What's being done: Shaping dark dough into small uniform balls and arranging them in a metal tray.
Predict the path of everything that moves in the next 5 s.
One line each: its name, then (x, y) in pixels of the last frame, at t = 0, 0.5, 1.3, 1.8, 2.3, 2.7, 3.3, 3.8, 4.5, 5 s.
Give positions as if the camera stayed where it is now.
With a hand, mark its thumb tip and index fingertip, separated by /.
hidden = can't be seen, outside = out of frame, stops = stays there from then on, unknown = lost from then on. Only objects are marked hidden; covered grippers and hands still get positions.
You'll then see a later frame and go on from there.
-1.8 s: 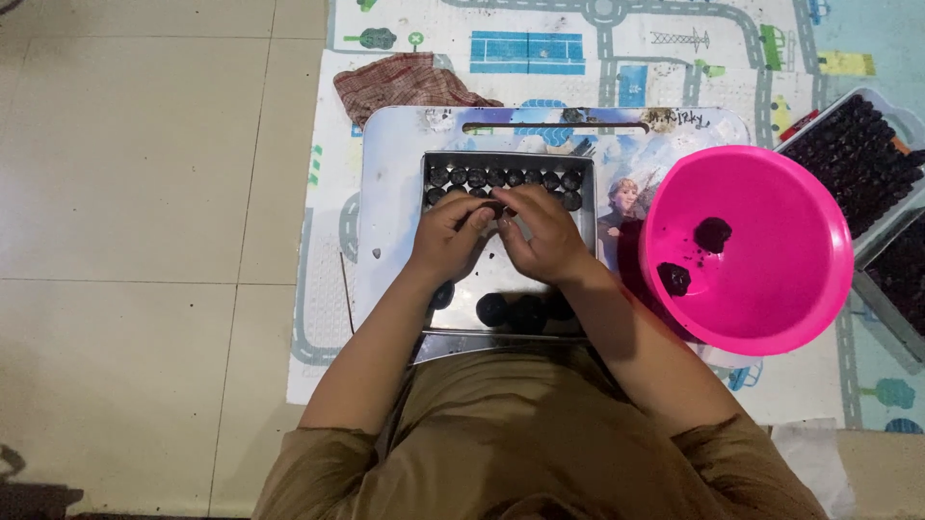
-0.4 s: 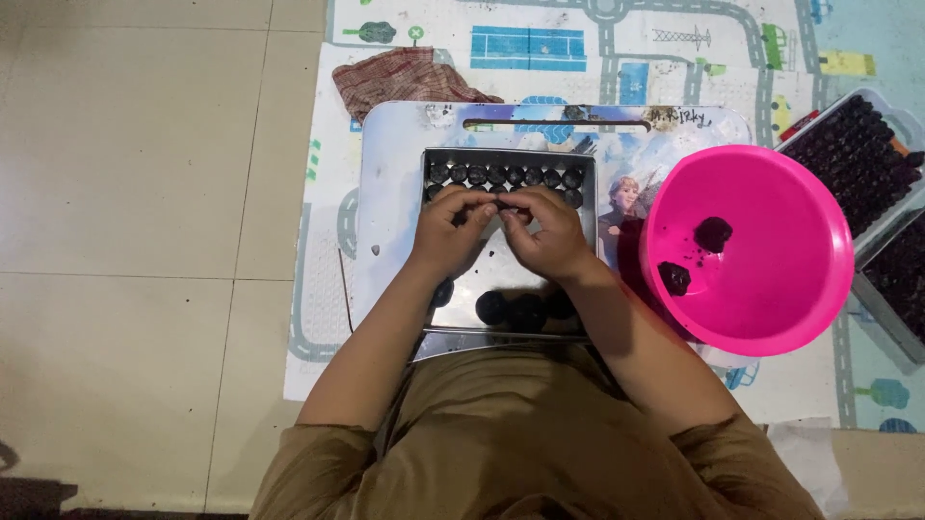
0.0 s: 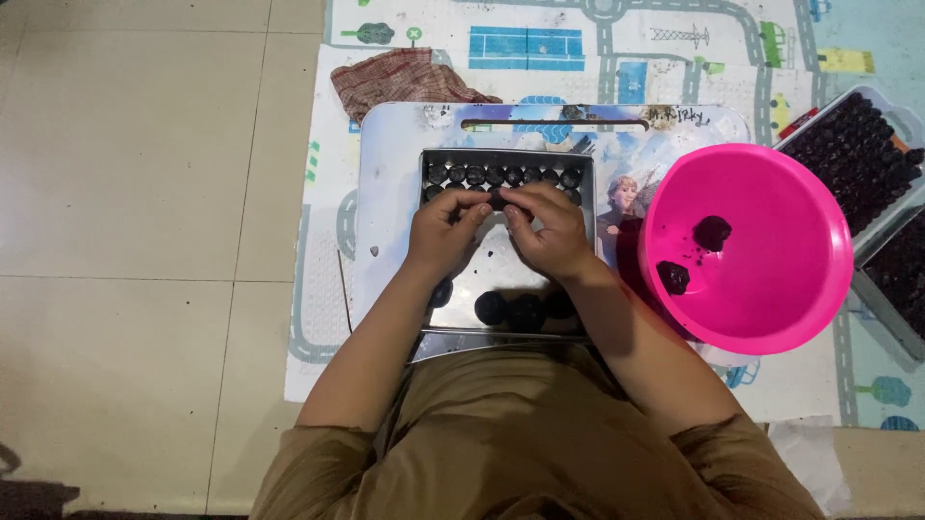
right hand: (510, 207)/(500, 192) (510, 206)/(504, 188) (507, 207)/(501, 200) (507, 207)/(501, 200) (507, 207)/(500, 200) (499, 213)/(492, 208) (497, 218)/(493, 217) (500, 213)/(496, 215) (503, 211)/(496, 201) (507, 211)/(506, 181)

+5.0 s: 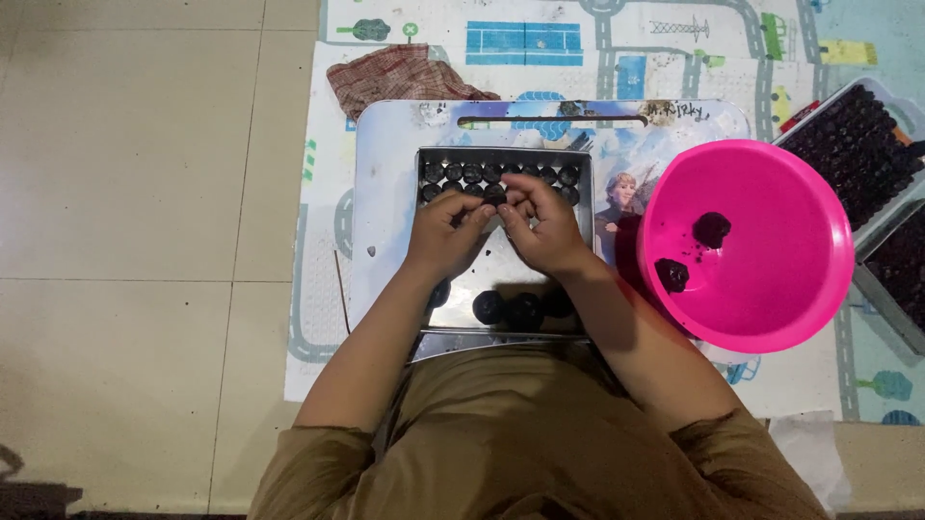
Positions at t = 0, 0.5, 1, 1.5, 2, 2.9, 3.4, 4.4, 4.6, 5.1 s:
left hand: (490, 213)/(486, 210) (486, 210)/(484, 205) (488, 213)/(489, 202) (489, 216)/(487, 207) (491, 214)/(489, 204) (488, 217)/(482, 185) (477, 206)/(490, 187) (486, 208)/(491, 193) (488, 209)/(485, 191) (488, 212)/(485, 202)
right hand: (505, 208)/(504, 178) (499, 212)/(497, 188) (499, 209)/(495, 198) (504, 207)/(498, 190) (501, 216)/(495, 198) (500, 210)/(491, 200) (502, 213)/(493, 200) (506, 207)/(500, 189) (503, 210)/(497, 191) (499, 219)/(494, 194)

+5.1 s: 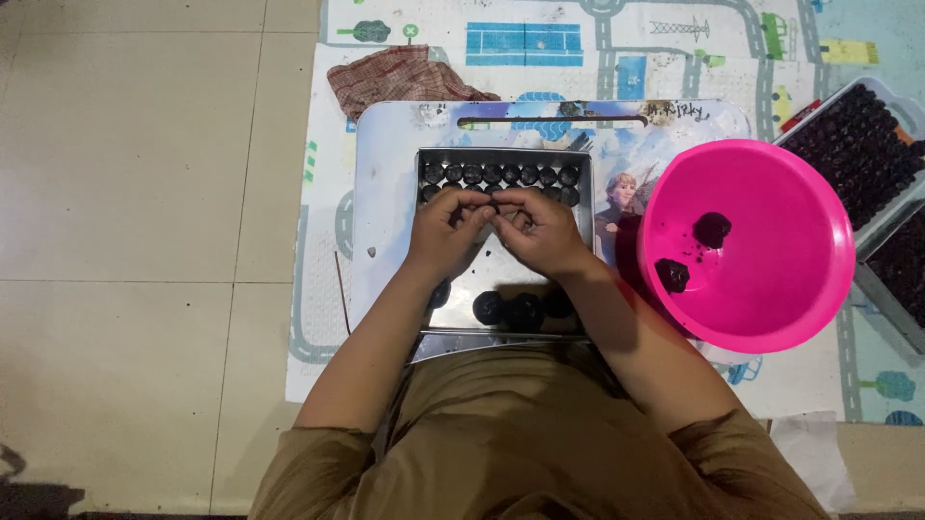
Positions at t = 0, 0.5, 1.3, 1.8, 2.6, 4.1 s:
left hand: (488, 212)/(485, 203) (484, 210)/(478, 183) (486, 210)/(489, 198) (492, 213)/(486, 195) (489, 209)/(490, 202) (486, 209)/(488, 205)

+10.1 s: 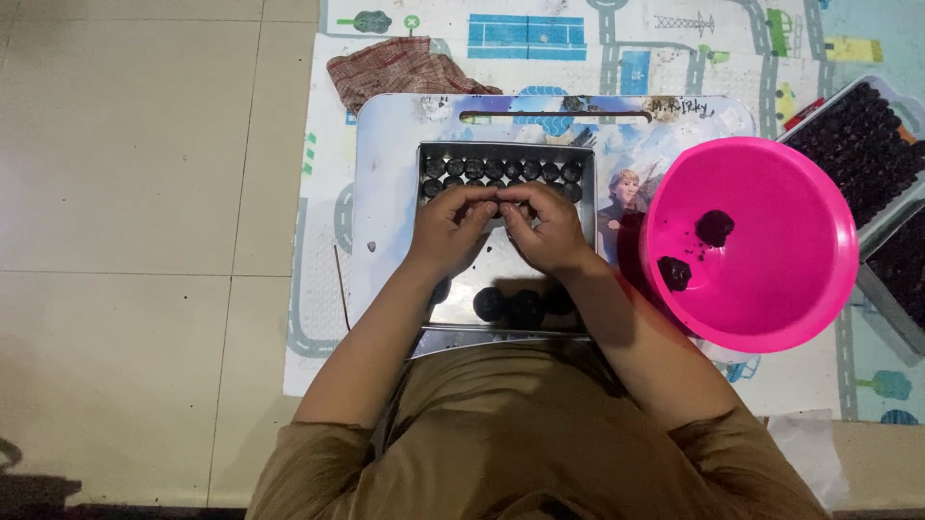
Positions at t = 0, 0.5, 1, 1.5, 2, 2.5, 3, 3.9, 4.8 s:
left hand: (491, 208)/(494, 195) (488, 207)/(486, 196) (489, 208)/(492, 197) (488, 206)/(486, 192) (489, 209)/(490, 192) (492, 206)/(489, 192) (489, 205)/(490, 191) (489, 207)/(483, 183) (497, 213)/(492, 230)
right hand: (506, 206)/(498, 194) (503, 206)/(494, 192) (504, 209)/(502, 187) (504, 209)/(505, 187) (505, 207)/(500, 184) (508, 207)/(504, 183) (503, 211)/(498, 185) (496, 218)/(500, 185) (490, 225)/(486, 200)

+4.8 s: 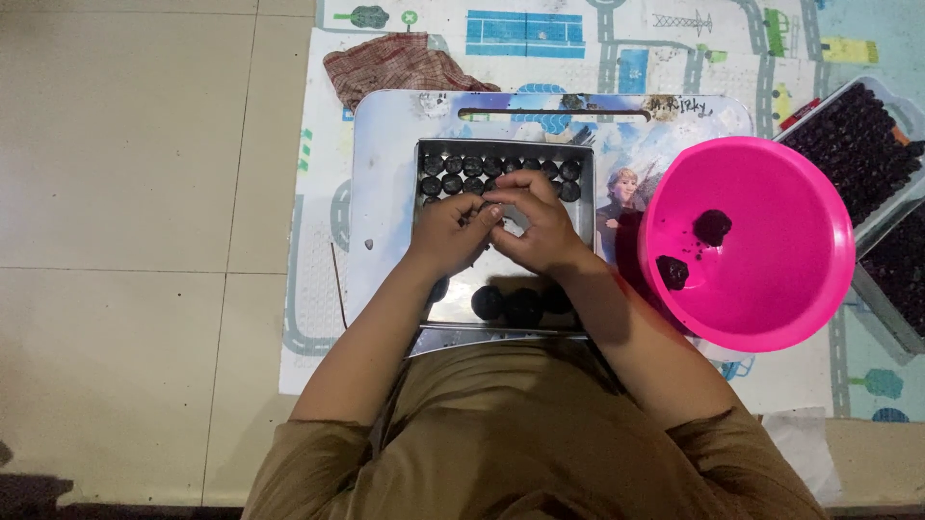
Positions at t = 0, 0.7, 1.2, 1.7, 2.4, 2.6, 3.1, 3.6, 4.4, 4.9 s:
small dark dough ball: (491, 202) (494, 194) (496, 192) (494, 193) (509, 194) (498, 208) (473, 227) (475, 211) stops
left hand: (495, 209)/(490, 226) (495, 211)/(492, 216) (491, 207)/(490, 193) (486, 208)/(491, 180) (421, 185)/(425, 149) (404, 186)/(416, 151) (404, 186)/(419, 151) stops
right hand: (489, 221)/(484, 197) (491, 218)/(491, 189) (508, 204)/(504, 180) (500, 211)/(505, 172) (506, 205)/(508, 186) (500, 215)/(506, 191) (486, 222)/(486, 201) (480, 246)/(482, 227) (509, 258)/(504, 239) (670, 291)/(687, 255)

